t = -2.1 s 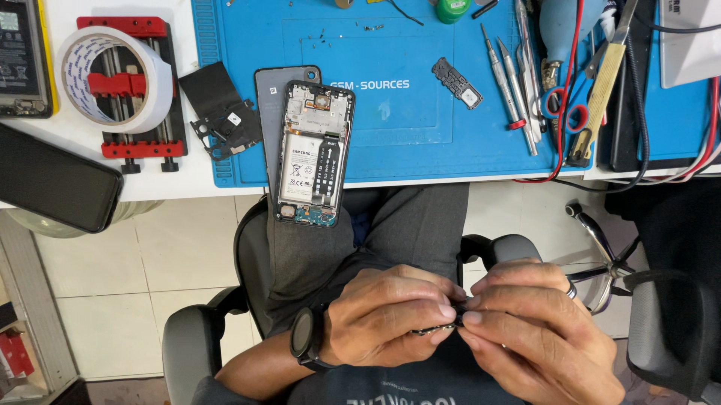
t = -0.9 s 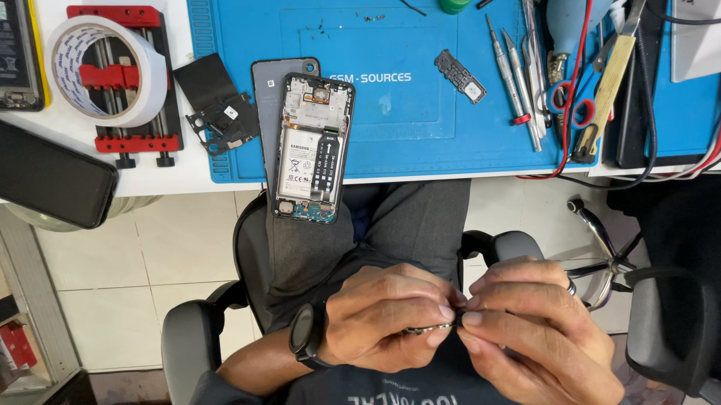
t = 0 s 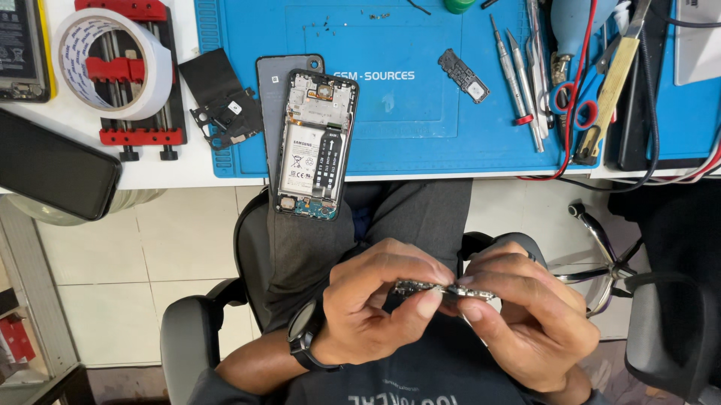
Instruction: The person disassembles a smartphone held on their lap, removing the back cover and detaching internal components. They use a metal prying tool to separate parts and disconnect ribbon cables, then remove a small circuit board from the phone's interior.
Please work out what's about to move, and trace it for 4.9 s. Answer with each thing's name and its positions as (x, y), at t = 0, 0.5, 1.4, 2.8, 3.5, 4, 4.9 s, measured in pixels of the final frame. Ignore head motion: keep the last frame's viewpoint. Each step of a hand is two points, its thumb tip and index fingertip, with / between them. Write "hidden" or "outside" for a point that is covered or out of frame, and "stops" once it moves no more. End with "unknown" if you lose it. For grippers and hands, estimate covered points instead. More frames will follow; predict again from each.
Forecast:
small blue circuit board with metal shields: (444, 291) (437, 259) (428, 221) (504, 167) (428, 219) (423, 224) (437, 246)
opened Samsung phone body with white battery: (317, 144) (317, 144) (308, 150) (399, 276) (394, 279) (407, 269) (426, 293)
left hand: (437, 298)/(438, 280) (427, 253)/(428, 247) (318, 197)/(287, 162) (347, 305)/(412, 212) (346, 303)/(409, 215) (379, 302)/(415, 213) (409, 327)/(445, 232)
right hand: (465, 310)/(475, 290) (456, 273)/(464, 253) (457, 236)/(469, 213) (518, 205)/(538, 192) (473, 240)/(484, 221) (475, 234)/(480, 217) (469, 252)/(488, 237)

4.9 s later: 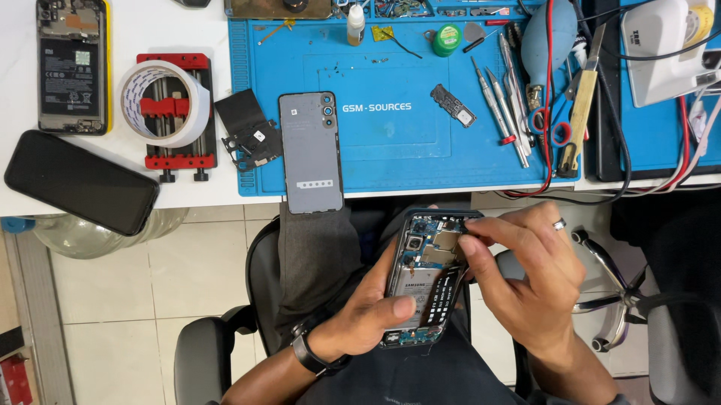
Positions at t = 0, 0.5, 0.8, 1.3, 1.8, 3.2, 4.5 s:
small blue circuit board with metal shields: (434, 242) (436, 246) (437, 247) (437, 244) (435, 244) (428, 258) (437, 261)
opened Samsung phone body with white battery: (425, 278) (426, 282) (427, 284) (429, 282) (426, 283) (420, 299) (428, 294)
left hand: (411, 306)/(441, 233) (415, 311)/(439, 235) (421, 316)/(441, 234) (423, 317)/(446, 235) (423, 321)/(441, 231) (419, 347)/(437, 249) (436, 352)/(451, 250)
right hand: (461, 245)/(477, 231) (437, 278)/(458, 232) (436, 279)/(456, 233) (445, 279)/(460, 234) (441, 283)/(459, 233) (443, 296)/(447, 244) (450, 302)/(458, 247)

